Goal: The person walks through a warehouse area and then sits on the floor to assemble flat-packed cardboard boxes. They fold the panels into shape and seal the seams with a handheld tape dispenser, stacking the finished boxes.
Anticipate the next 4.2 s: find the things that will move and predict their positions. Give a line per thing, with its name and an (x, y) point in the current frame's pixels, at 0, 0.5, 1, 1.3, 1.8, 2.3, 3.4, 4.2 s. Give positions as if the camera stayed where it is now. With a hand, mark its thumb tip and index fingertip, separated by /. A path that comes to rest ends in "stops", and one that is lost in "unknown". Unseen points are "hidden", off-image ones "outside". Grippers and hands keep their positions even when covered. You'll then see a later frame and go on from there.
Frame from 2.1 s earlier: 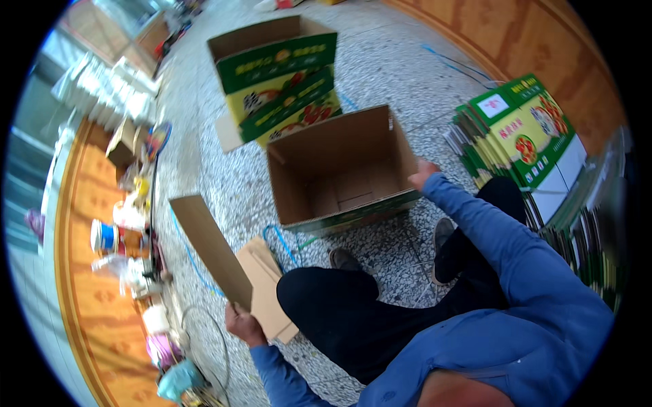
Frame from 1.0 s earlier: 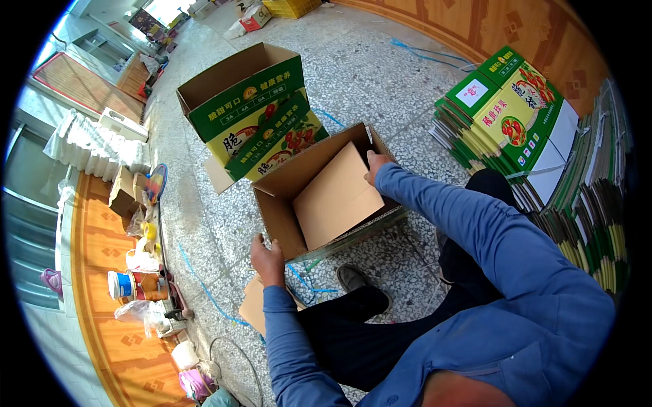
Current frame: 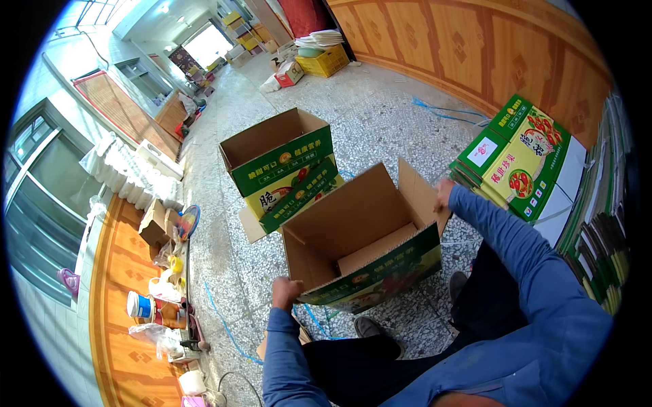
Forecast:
green and yellow printed cardboard box: (362, 244) (315, 92) (261, 105) (265, 129) (279, 132) (284, 129) stops
green and yellow printed cardboard box: (525, 163) (525, 163) (525, 163) (525, 163) (525, 163) (525, 163) (509, 152) (445, 206)
left hand: (300, 280)/(294, 286) (222, 169)/(224, 172) (206, 157)/(206, 162) (209, 176)/(209, 182) (231, 183)/(227, 184) (217, 199)/(220, 199) (339, 264)/(342, 268) (397, 229)/(396, 228)
right hand: (434, 212)/(435, 202) (441, 15)/(436, 6) (306, 25)/(311, 14) (272, 46)/(279, 35) (277, 87)/(283, 80) (466, 145)/(471, 141) (495, 214)/(497, 220) (459, 254)/(468, 251)

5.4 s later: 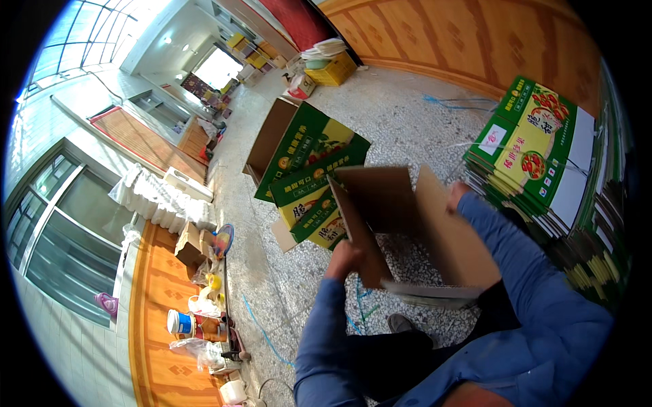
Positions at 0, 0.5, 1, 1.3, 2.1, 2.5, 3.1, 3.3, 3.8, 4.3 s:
green and yellow printed cardboard box: (410, 234) (409, 242) (413, 249) (413, 248) (406, 255) (414, 255) (417, 257) (420, 257) stops
left hand: (365, 258)/(361, 259) (384, 289)/(366, 281) (423, 274)/(413, 284) (419, 243)/(408, 235) (363, 247)/(364, 241) (404, 248)/(383, 242) (400, 221)/(383, 213) (397, 208)/(381, 202) (396, 210)/(381, 204) (393, 212)/(379, 204)
right hand: (446, 211)/(451, 201) (426, 183)/(429, 182) (439, 199)/(439, 197) (441, 198)/(442, 194) (410, 229)/(412, 211) (419, 232)/(413, 212) (413, 235)/(414, 214) (414, 236)/(415, 214) (415, 236)/(412, 217) (512, 268)/(517, 254)

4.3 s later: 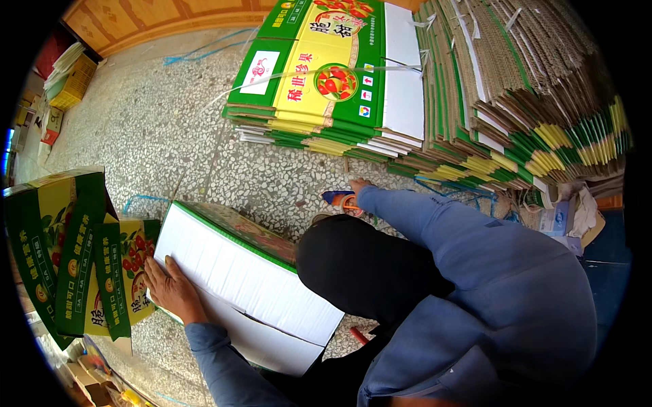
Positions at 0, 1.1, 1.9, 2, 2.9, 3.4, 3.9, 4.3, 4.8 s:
green and yellow printed cardboard box: (244, 290) (241, 301) (231, 320) (231, 320) (257, 266) (241, 294) (244, 286) (244, 288) (233, 282)
blue and orange tape dispenser: (343, 200) (192, 307) (192, 310) (196, 313) (207, 319) (209, 315) (293, 156) (247, 196) (310, 271)
left hand: (169, 260)/(149, 258) (161, 283)/(161, 271) (181, 324)/(192, 320) (184, 334)/(194, 331) (221, 300)/(218, 298) (185, 254)/(156, 251) (182, 254)/(157, 253) (178, 256)/(154, 255) (163, 268)/(150, 277)
right hand: (354, 202)/(350, 183) (219, 304)/(176, 300) (217, 305)/(175, 306) (219, 301)/(180, 312) (224, 300)/(196, 320) (225, 291)/(202, 315) (315, 143)/(283, 161) (262, 194)/(250, 182) (321, 274)/(309, 247)

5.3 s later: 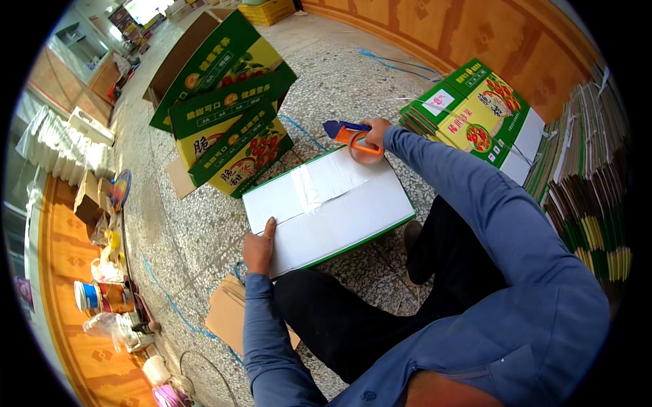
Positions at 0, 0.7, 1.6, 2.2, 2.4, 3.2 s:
green and yellow printed cardboard box: (326, 209) (322, 207) (314, 209) (329, 206) (326, 206) (338, 195)
blue and orange tape dispenser: (354, 138) (313, 195) (308, 201) (304, 203) (302, 204) (437, 155)
left hand: (272, 220)/(255, 238) (257, 207)/(264, 215) (221, 238)/(227, 246) (267, 242)/(271, 239) (244, 225)/(251, 231) (248, 212)/(250, 221)
right hand: (358, 143)/(358, 126) (329, 207)/(309, 181) (329, 203)/(302, 188) (324, 206)/(297, 193) (320, 206)/(294, 195) (452, 149)/(431, 149)

